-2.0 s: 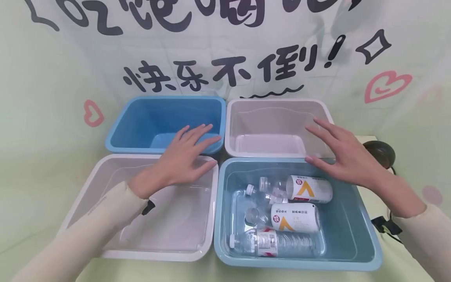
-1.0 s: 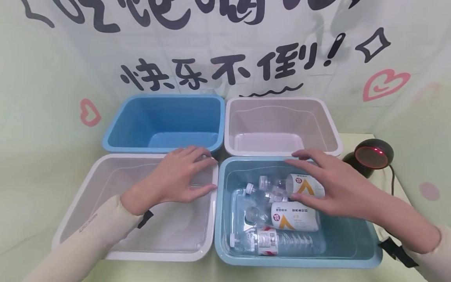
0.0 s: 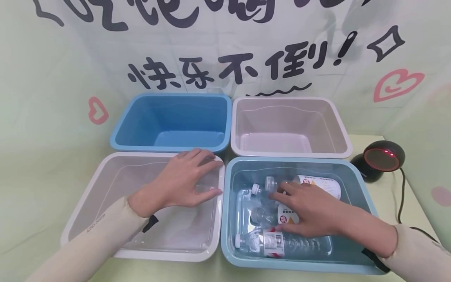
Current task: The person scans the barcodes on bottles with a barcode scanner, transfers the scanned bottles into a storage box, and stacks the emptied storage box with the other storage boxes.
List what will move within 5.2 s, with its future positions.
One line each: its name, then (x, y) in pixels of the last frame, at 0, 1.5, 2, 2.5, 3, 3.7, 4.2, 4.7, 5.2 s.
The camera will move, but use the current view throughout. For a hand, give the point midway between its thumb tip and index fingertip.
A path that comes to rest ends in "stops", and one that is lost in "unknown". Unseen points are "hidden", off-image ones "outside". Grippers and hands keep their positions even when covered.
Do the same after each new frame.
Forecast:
wide clear bottle with white and orange V label: (285, 216) (282, 220) (285, 212) (291, 201) (302, 190) (359, 171) (392, 154) (401, 160) (406, 164)
right hand: (266, 213) (267, 219) (273, 210) (279, 199) (283, 186) (338, 158) (383, 142) (387, 151) (400, 155)

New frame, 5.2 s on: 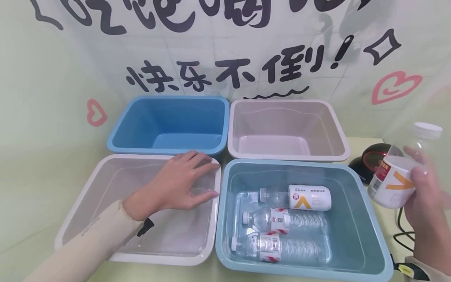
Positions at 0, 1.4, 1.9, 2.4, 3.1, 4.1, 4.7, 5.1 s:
wide clear bottle with white and orange V label: (403, 167) (405, 169) (406, 167) (397, 165) (399, 163) (385, 165) (385, 162) (381, 147)
right hand: (396, 158) (393, 163) (400, 162) (389, 162) (391, 163) (378, 164) (379, 158) (376, 143)

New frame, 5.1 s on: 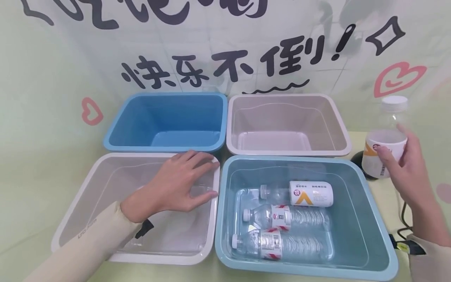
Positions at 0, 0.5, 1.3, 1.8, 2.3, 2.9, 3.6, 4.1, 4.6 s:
wide clear bottle with white and orange V label: (386, 139) (367, 122) (309, 110) (284, 116) (278, 142) stops
right hand: (380, 137) (357, 120) (304, 115) (289, 108) (291, 121) (291, 149) (274, 184) (265, 201) (254, 217)

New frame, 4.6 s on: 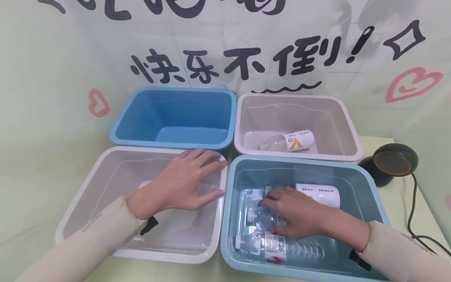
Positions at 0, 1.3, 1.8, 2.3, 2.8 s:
clear ribbed water bottle with red and white label: (288, 219) (289, 218) (292, 215) (299, 213) (324, 187)
right hand: (259, 217) (259, 219) (264, 212) (269, 203) (295, 175)

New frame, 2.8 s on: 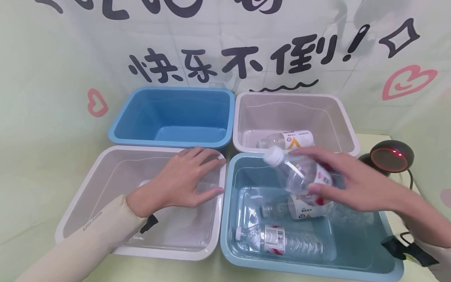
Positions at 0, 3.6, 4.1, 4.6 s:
clear ribbed water bottle with red and white label: (321, 183) hidden hidden (408, 171)

